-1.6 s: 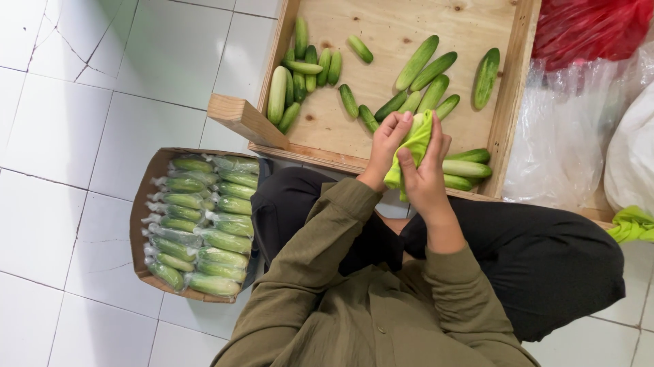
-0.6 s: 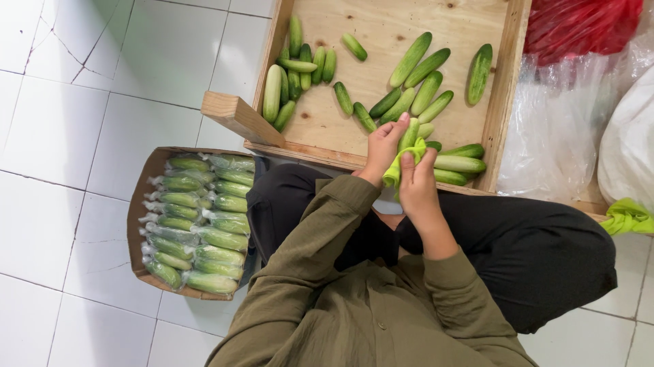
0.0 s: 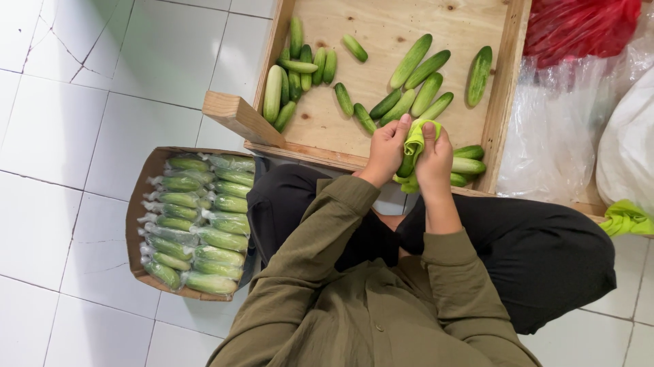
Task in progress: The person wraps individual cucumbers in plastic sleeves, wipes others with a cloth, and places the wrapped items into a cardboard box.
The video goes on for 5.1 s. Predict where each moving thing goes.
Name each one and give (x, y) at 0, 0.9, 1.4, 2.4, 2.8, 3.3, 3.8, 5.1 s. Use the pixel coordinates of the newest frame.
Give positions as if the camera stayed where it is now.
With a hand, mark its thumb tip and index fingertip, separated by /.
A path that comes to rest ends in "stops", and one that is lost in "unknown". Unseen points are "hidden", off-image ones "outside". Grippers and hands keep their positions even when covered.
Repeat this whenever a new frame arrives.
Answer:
light green cucumber with pale tip: (411, 155) (405, 135) (396, 132) (409, 120) (414, 136) (399, 117) (408, 136) (392, 120)
lime green cloth: (415, 149) (407, 168) (405, 170) (416, 143) (424, 125) (399, 146) (411, 132) (394, 161)
left hand: (406, 117)/(411, 137) (402, 108)/(414, 118) (382, 114)/(402, 114) (401, 111)/(413, 95) (400, 113)/(429, 113) (397, 113)/(399, 93) (402, 116)/(416, 108) (379, 100)/(388, 98)
right hand: (429, 119)/(421, 135) (425, 136)/(406, 160) (418, 142)/(406, 162) (408, 151)/(425, 118) (412, 123)/(433, 88) (395, 146)/(412, 114) (414, 122)/(429, 94) (399, 143)/(401, 129)

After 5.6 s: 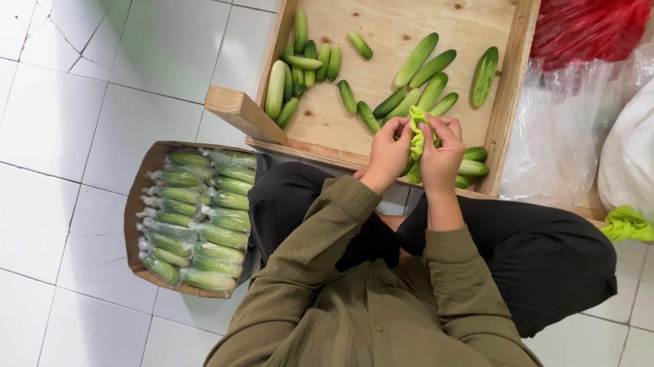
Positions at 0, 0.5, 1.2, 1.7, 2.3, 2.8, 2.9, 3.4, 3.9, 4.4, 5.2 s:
light green cucumber with pale tip: (412, 143) (394, 124) (453, 158) (545, 195) (541, 188) (548, 187) (544, 186) (545, 183) (550, 186) (572, 212) (472, 193)
lime green cloth: (417, 138) (405, 164) (425, 197) stops
clear plastic sleeve: hidden hidden hidden hidden hidden hidden hidden (557, 151) (598, 138) (602, 105) (426, 123)
left hand: (410, 124)/(415, 123) (380, 106)/(386, 99) (457, 146)/(462, 134) (532, 152)/(540, 149) (569, 166)/(557, 143) (539, 154)/(533, 152) (540, 154)/(527, 141) (561, 142)/(543, 144) (588, 147)/(584, 146) (594, 101)/(572, 109) (433, 118)/(444, 113)
right hand: (422, 123)/(424, 112) (413, 157)/(410, 141) (475, 153)/(450, 144) (544, 191)/(544, 181) (546, 184)/(540, 174) (552, 182)/(544, 172) (549, 181)/(541, 171) (548, 178)/(541, 169) (553, 180)/(546, 170) (561, 204)/(569, 198) (444, 190)/(462, 186)

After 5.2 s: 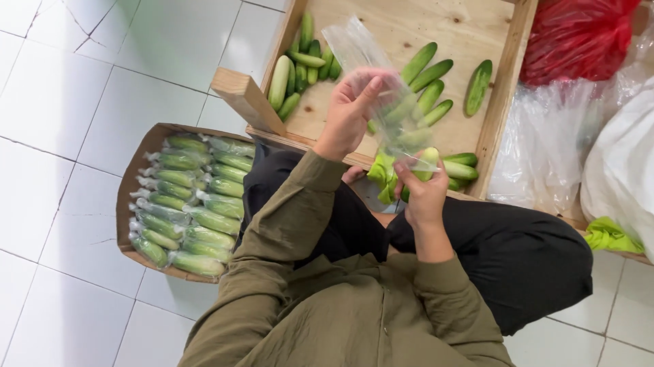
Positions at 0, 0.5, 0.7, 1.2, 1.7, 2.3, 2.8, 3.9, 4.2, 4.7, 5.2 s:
light green cucumber with pale tip: (422, 168) (468, 152) (500, 144) (468, 147) (437, 126) (405, 134) (414, 142) (389, 120) (385, 117) (398, 131) (401, 137)
clear plastic sleeve: (378, 94) (396, 98) (410, 112) (413, 122) (413, 132) (412, 138) (441, 112) (386, 80) (376, 79) (397, 90) (400, 88)
left hand: (378, 83)/(388, 79) (398, 112)/(398, 105) (400, 120)/(403, 107) (399, 124)/(401, 111) (418, 152)/(425, 122) (426, 149)/(431, 118) (435, 164)/(443, 129) (406, 94)/(405, 92) (398, 93)/(397, 96) (418, 108)/(410, 108) (421, 117)/(423, 102)
right hand: (398, 164)/(414, 162) (457, 163)/(472, 125) (486, 158)/(526, 133) (458, 154)/(468, 133) (431, 128)/(458, 106) (439, 122)/(447, 133) (453, 102)/(470, 105) (427, 149)/(432, 152) (383, 150)/(390, 155) (399, 146)/(416, 141) (411, 157)/(419, 151)

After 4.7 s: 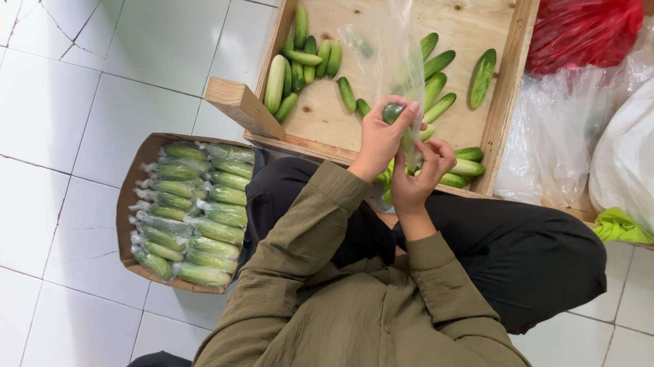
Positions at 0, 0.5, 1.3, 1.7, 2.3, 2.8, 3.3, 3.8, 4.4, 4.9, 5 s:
light green cucumber with pale tip: (400, 129) (403, 136) (389, 152) (405, 152) (409, 166) (400, 168) (401, 167) (402, 165) (433, 178) (440, 159) (436, 152)
clear plastic sleeve: (396, 87) (400, 84) (385, 87) (449, 111) (463, 156) (429, 159) (437, 171) (439, 153) (433, 171) (438, 156) (434, 149)
left hand: (420, 105)/(412, 104) (424, 116)/(425, 99) (399, 102)/(407, 111) (437, 144)/(431, 152) (449, 185)/(439, 181) (419, 162)/(402, 165) (425, 173)/(413, 175) (437, 163)/(421, 166) (445, 145)/(443, 149) (432, 134)/(425, 136) (426, 127)/(420, 129)
right hand: (401, 145)/(419, 139) (414, 154)/(422, 148) (400, 163)/(399, 159) (432, 151)/(441, 128) (480, 139)/(483, 139) (420, 175)/(435, 134) (462, 177)/(453, 191) (468, 144)/(458, 144) (424, 147)/(414, 146) (430, 151)/(430, 147) (425, 147)/(426, 143)

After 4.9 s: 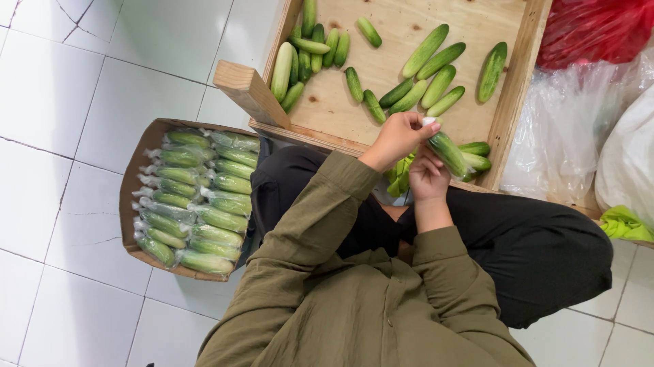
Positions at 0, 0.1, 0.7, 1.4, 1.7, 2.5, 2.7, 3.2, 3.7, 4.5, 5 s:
light green cucumber with pale tip: (448, 153) (443, 146) (435, 149) (425, 152) (426, 154) (419, 148) (415, 152) (410, 162) (416, 171) (423, 190) (415, 172)
clear plastic sleeve: (446, 150) (441, 143) (431, 125) (431, 131) (429, 147) (431, 140) (430, 143) (413, 159) (419, 170) (426, 188) (416, 168)
left hand: (440, 127)/(433, 129) (435, 120)/(428, 122) (434, 133)/(427, 127) (442, 131)/(438, 124) (450, 131)/(446, 131) (443, 147)/(442, 137) (440, 147)/(435, 139) (437, 136)/(442, 127) (446, 140)/(454, 133) (444, 162)/(450, 148) (412, 131)/(414, 126)
right hand: (437, 144)/(438, 140) (432, 141)/(433, 136) (421, 138)/(431, 138) (434, 135)/(440, 138) (450, 133)/(451, 137) (450, 139)/(470, 117) (443, 139)/(446, 128) (435, 142)/(440, 142) (456, 135)/(452, 131) (466, 135)/(463, 142) (435, 143)/(418, 147)

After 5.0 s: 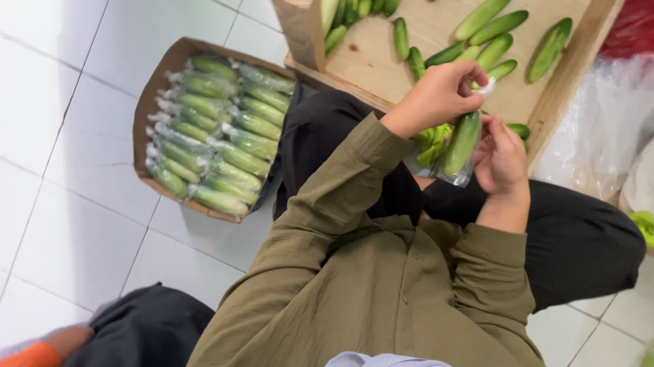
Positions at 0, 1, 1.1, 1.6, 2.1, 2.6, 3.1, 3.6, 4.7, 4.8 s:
light green cucumber with pale tip: (461, 144) (227, 66) (229, 71) (226, 87) (221, 87) (214, 97) stops
clear plastic sleeve: (463, 140) (224, 63) (226, 68) (223, 85) (218, 87) (211, 96) stops
large pale cucumber: (328, 12) (328, 12) (328, 12) (328, 12) (328, 12) (328, 12) (328, 12) (342, 10) (406, 114) (406, 114)
left hand: (479, 96)/(482, 91) (233, 90)/(208, 81) (233, 95)/(206, 84) (236, 107)/(202, 88) (236, 105)/(208, 86) (279, 104)/(278, 96) (432, 25)/(426, 10) (334, 26)/(329, 23) (418, 36)/(402, 5) (413, 36)/(400, 3)
right hand: (494, 115)/(473, 118) (225, 82)/(230, 72) (227, 84)/(230, 76) (238, 88)/(225, 83) (232, 96)/(224, 69) (315, 98)/(309, 88) (431, 133)/(427, 128) stops

